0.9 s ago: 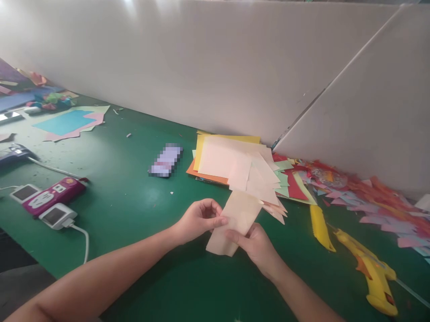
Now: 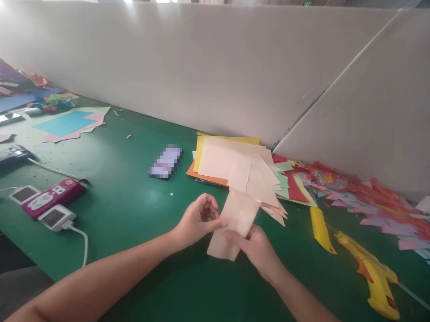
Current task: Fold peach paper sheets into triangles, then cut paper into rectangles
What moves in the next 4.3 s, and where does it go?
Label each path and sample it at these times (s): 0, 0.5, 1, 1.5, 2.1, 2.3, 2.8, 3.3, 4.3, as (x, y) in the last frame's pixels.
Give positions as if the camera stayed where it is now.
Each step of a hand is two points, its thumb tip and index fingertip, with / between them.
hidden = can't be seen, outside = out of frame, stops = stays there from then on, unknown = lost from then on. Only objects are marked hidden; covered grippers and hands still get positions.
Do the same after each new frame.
peach paper sheet: (234, 225) (221, 223) (217, 228) stops
left hand: (228, 223)/(216, 211) (216, 215)/(217, 216) (213, 219)/(217, 215) (209, 221)/(215, 216) (205, 225)/(215, 216) (208, 231)/(215, 218) (214, 243)/(216, 217) (215, 246)/(215, 213) (215, 260)/(222, 214)
right hand: (227, 231)/(222, 223) (234, 224)/(243, 199) (223, 233)/(215, 211) unknown

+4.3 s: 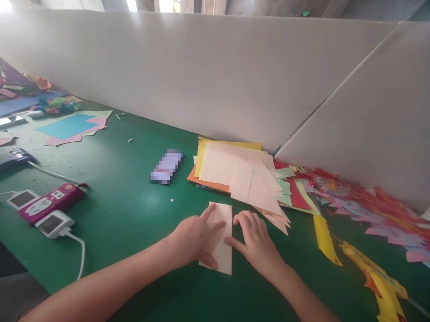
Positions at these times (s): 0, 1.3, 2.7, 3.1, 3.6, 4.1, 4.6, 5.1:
peach paper sheet: (218, 237) (217, 237) (218, 243) (215, 226) (218, 231) (225, 229) stops
left hand: (216, 272)/(224, 222) (216, 273)/(223, 222) (217, 213)/(210, 219) (216, 213)/(211, 206) (220, 214)/(220, 207) (222, 217)/(216, 212) (222, 218)/(216, 214) (223, 214)/(215, 215)
right hand: (227, 234)/(235, 228) (232, 222)/(240, 232) (236, 225)/(232, 215) (229, 232)/(225, 238) (231, 225)/(236, 228) (233, 226)/(231, 223) stops

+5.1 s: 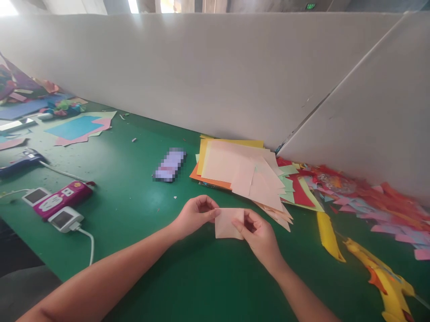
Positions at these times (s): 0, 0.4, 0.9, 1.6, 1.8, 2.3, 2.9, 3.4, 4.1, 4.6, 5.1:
peach paper sheet: (229, 224) (223, 224) (217, 227) (217, 227) (217, 227) (218, 227) (219, 227) (219, 227) (219, 227) (222, 231) (225, 227)
left hand: (224, 210)/(216, 211) (216, 210)/(211, 209) (212, 211)/(208, 208) (209, 216)/(210, 223) (209, 224)/(208, 229) (219, 238)/(213, 224) (220, 237)/(219, 222) (219, 237)/(217, 223) (222, 235)/(223, 214) (211, 195)/(214, 193) (222, 217)/(224, 201)
right hand: (234, 219)/(233, 217) (233, 223)/(232, 204) (222, 235)/(210, 218) (222, 235)/(210, 217) (223, 235)/(211, 219) (234, 223)/(228, 222) (232, 226)/(230, 221) (237, 252)/(230, 251) (234, 217)/(232, 213) (232, 224)/(230, 214) (239, 216)/(238, 201)

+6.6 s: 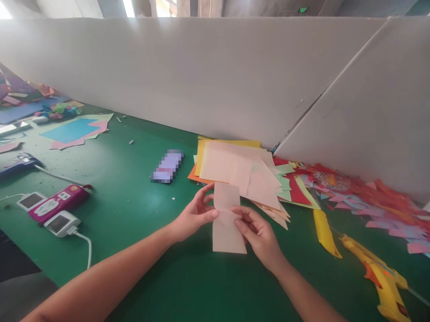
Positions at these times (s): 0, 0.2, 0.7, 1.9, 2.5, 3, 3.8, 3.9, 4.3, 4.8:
peach paper sheet: (228, 217) (225, 224) (226, 219) (222, 234) (218, 230) stops
left hand: (218, 212)/(218, 185) (217, 207)/(223, 195) (223, 212)/(223, 215) (206, 228)/(216, 218) (217, 241)/(217, 238) (222, 251)/(223, 222) (222, 250)/(219, 210) stops
right hand: (238, 219)/(233, 211) (235, 221)/(232, 217) (239, 218)/(237, 215) (237, 219)/(232, 209) (235, 219)/(238, 197) (240, 215)/(237, 197) (226, 225)/(215, 225) (226, 225)/(215, 225) (227, 231)/(214, 222) (227, 231)/(214, 223)

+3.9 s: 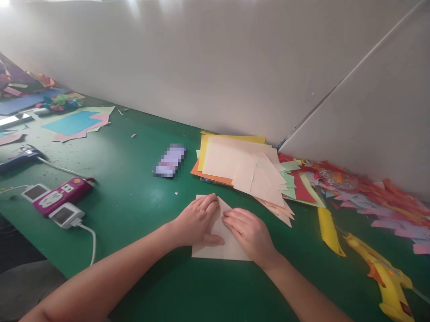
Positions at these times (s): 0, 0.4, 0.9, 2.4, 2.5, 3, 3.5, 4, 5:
left hand: (225, 245)/(222, 207) (225, 245)/(222, 208) (225, 244)/(221, 208) (226, 243)/(225, 210) (226, 244)/(225, 209) (226, 244)/(224, 210) (225, 242)/(223, 214) (218, 214)/(212, 198) (208, 205)/(213, 202)
right hand: (229, 221)/(218, 221) (230, 226)/(217, 218) (231, 227)/(218, 219) (232, 223)/(223, 217) (233, 221)/(223, 216) (230, 213)/(220, 199) (264, 244)/(248, 237) (234, 218)/(223, 218) (228, 228)/(219, 212)

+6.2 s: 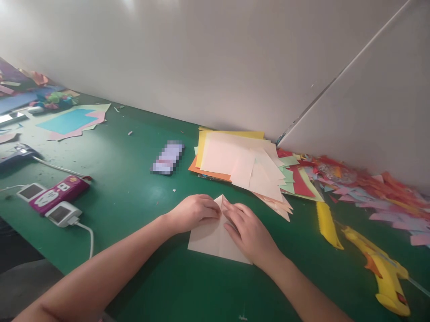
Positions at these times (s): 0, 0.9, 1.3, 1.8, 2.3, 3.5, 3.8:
left hand: (218, 217)/(220, 222) (217, 218)/(221, 220) (217, 218)/(222, 220) (214, 219)/(223, 221) (214, 221)/(223, 222) (216, 215)/(223, 217) (218, 207)/(226, 203)
right hand: (227, 223)/(219, 206) (227, 223)/(218, 213) (227, 223)/(219, 215) (227, 223)/(218, 213) (227, 223)/(220, 213) (226, 224)/(216, 210) (226, 223)/(216, 211)

